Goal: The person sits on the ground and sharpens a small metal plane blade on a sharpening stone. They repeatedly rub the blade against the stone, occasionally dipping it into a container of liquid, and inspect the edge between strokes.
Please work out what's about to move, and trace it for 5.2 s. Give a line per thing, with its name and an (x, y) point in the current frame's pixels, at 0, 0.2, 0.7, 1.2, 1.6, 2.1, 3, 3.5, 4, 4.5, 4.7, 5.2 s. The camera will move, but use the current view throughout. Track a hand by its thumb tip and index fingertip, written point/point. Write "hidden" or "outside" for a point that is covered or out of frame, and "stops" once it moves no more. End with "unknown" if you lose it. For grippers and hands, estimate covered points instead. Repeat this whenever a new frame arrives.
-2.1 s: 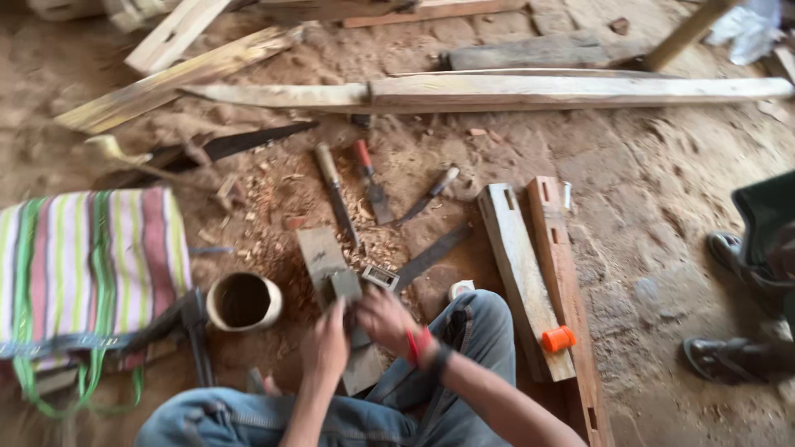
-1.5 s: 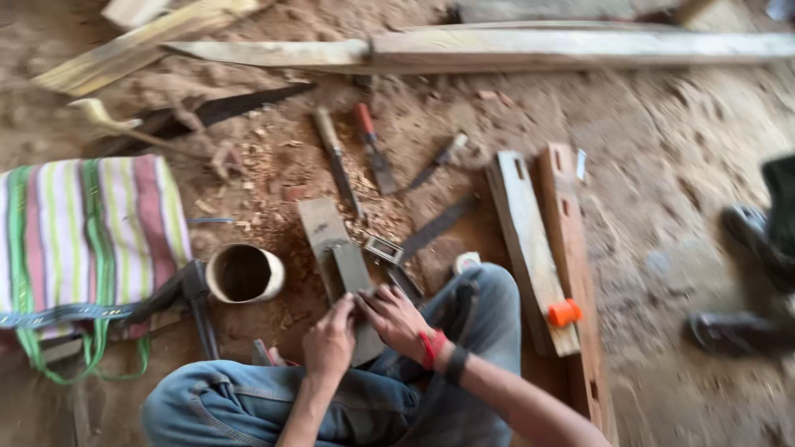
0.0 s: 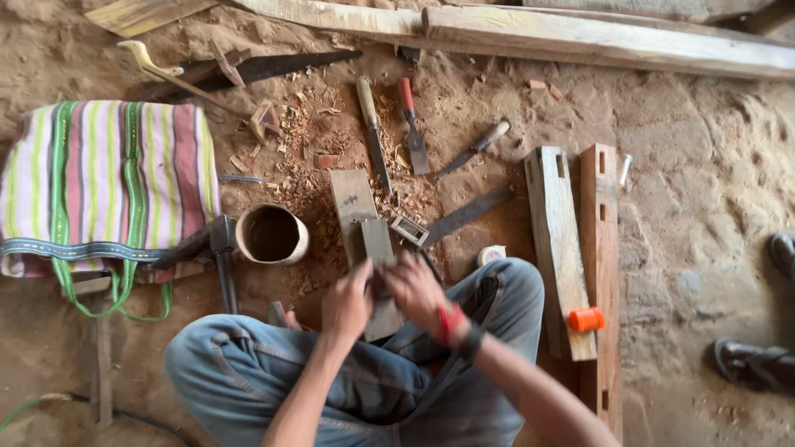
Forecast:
small metal plane blade: (378, 281) (375, 255) (375, 270) (377, 278) (380, 295) (382, 291) (373, 243) (372, 235) (371, 237) (369, 232) (377, 293) (378, 287)
left hand: (365, 279)/(368, 254) (358, 263)/(367, 238) (360, 275)/(366, 246) (363, 277)/(369, 251) (368, 291)/(372, 265) (367, 288)/(370, 260) (359, 258)/(364, 236) (361, 242)/(364, 229) (359, 246)/(365, 228) (356, 243)/(364, 221) (361, 293)/(367, 267) (364, 292)/(367, 262)
right hand: (393, 283)/(378, 262) (389, 267)/(377, 247) (389, 277)/(377, 253) (392, 279)/(378, 260) (397, 298)/(382, 276) (396, 292)/(382, 270) (389, 265)/(375, 245) (383, 249)/(372, 232) (385, 252)/(375, 236) (383, 248)/(374, 232) (391, 299)/(378, 274) (394, 293)/(378, 267)

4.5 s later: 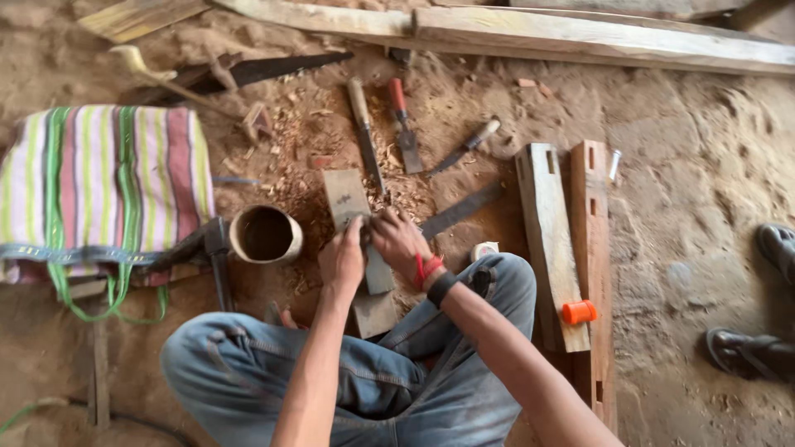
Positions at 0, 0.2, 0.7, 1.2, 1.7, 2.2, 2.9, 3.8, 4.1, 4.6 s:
small metal plane blade: (365, 231) (374, 291) (375, 285) (375, 285) (376, 279) (372, 271) (372, 273) (379, 290) (372, 232) (373, 234)
left hand: (353, 242)/(360, 220) (358, 291)/(363, 265) (361, 290)/(364, 261) (362, 286)/(365, 263) (362, 277)/(366, 255) (360, 270)/(364, 248) (359, 273)/(364, 251) (364, 289)/(369, 265) (359, 242)/(364, 223) (361, 239)/(366, 224)
right hand: (379, 247)/(369, 230) (387, 297)/(374, 272) (390, 290)/(375, 265) (389, 289)/(374, 269) (391, 284)/(377, 262) (387, 280)/(373, 257) (385, 281)/(373, 257) (394, 296)/(378, 272) (385, 249)/(370, 228) (386, 245)/(373, 227)

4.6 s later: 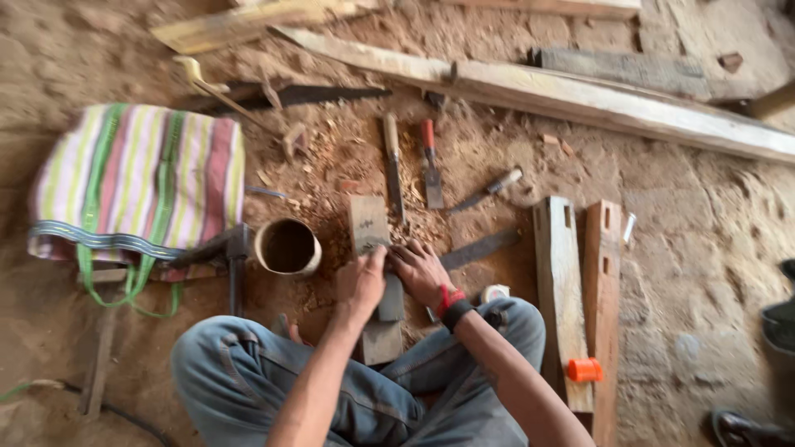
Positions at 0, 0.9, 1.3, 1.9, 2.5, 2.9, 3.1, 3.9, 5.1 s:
small metal plane blade: (388, 261) (388, 286) (387, 309) (389, 295) (386, 270) (386, 305) (383, 265) (387, 315) (390, 262)
left hand: (375, 264)/(382, 250) (371, 285)/(380, 269) (376, 300)/(381, 283) (373, 297)/(381, 276) (372, 280)/(378, 258) (371, 298)/(378, 279) (370, 275)/(379, 254) (370, 311)/(380, 289) (379, 265)/(383, 253)
right hand: (398, 274)/(388, 254) (399, 297)/(388, 277) (397, 313)/(388, 290) (402, 303)/(391, 285) (395, 284)/(387, 270) (396, 311)/(391, 299) (394, 280)/(392, 271) (395, 317)/(387, 305) (402, 281)/(393, 267)

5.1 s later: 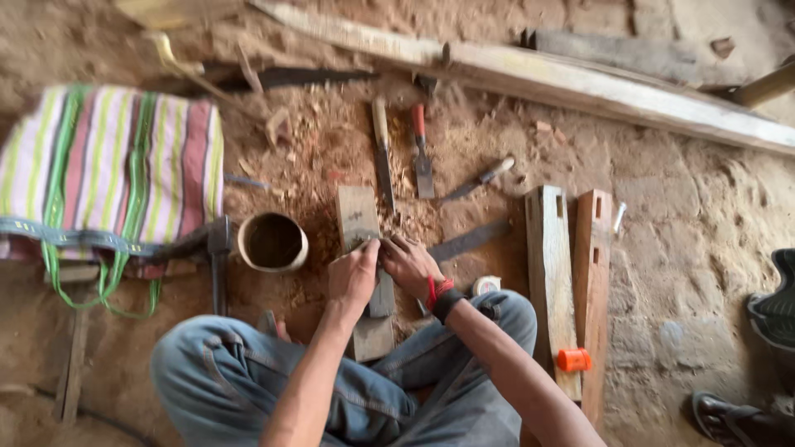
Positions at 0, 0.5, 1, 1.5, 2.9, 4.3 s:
small metal plane blade: (380, 253) (378, 254) (374, 257) (373, 265) (374, 310) (371, 302)
left hand: (369, 256)/(373, 244) (367, 259)/(371, 242) (361, 261)/(367, 244) (362, 268)/(368, 255) (360, 310)/(367, 284) (358, 303)/(365, 280)
right hand: (392, 272)/(383, 258) (392, 277)/(381, 257) (383, 273)/(376, 257) (383, 284)/(378, 271) (386, 312)/(379, 301) (381, 307)/(375, 292)

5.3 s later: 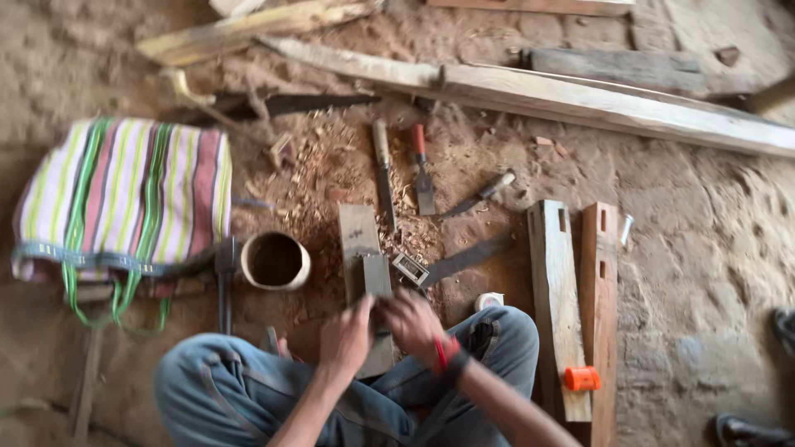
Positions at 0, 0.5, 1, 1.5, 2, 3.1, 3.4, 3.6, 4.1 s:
small metal plane blade: (376, 314) (376, 304) (373, 300) (370, 292) (370, 290) (370, 322) (367, 275) (370, 317) (375, 305)
left hand: (362, 316)/(370, 296) (363, 308)/(367, 294) (360, 304)/(366, 282) (358, 299)/(365, 279) (357, 298)/(366, 278) (358, 318)/(365, 297) (355, 282)/(360, 266) (355, 316)/(363, 294) (361, 308)/(365, 288)
right hand: (388, 322)/(378, 303) (390, 319)/(378, 299) (384, 309)/(376, 292) (385, 307)/(374, 290) (382, 304)/(374, 288) (383, 326)/(374, 310) (380, 291)/(372, 279) (384, 325)/(374, 305) (385, 314)/(373, 296)

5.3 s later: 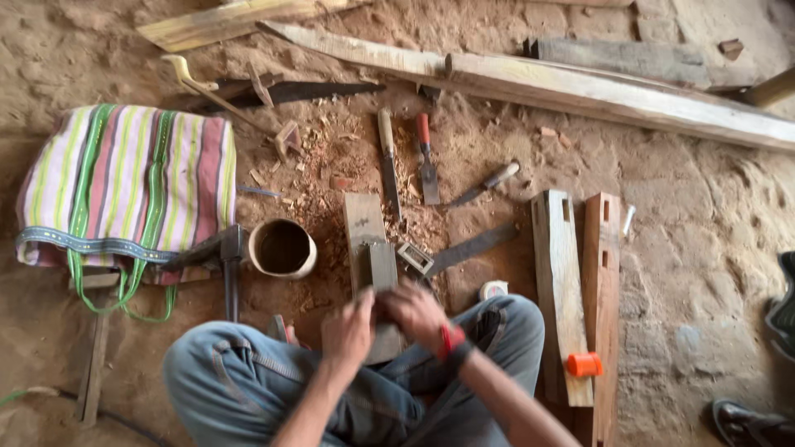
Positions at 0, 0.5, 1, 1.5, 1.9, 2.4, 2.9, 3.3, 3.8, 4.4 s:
small metal plane blade: (378, 308) (380, 309) (380, 314) (379, 315) (380, 305) (380, 306) (380, 300) (371, 263) (370, 259) (373, 310)
left hand: (367, 309)/(370, 284) (365, 309)/(371, 286) (368, 304)/(371, 288) (366, 312)/(374, 295) (369, 301)/(374, 286) (367, 304)/(372, 287) (370, 302)/(374, 282) (357, 272)/(364, 253) (357, 264)/(362, 251) (366, 308)/(370, 293)
right hand: (387, 306)/(379, 295) (391, 311)/(381, 293) (390, 312)/(382, 299) (390, 319)/(382, 304) (393, 310)/(382, 291) (392, 312)/(383, 293) (390, 311)/(378, 289) (378, 279)/(370, 264) (381, 275)/(372, 257) (385, 315)/(375, 291)

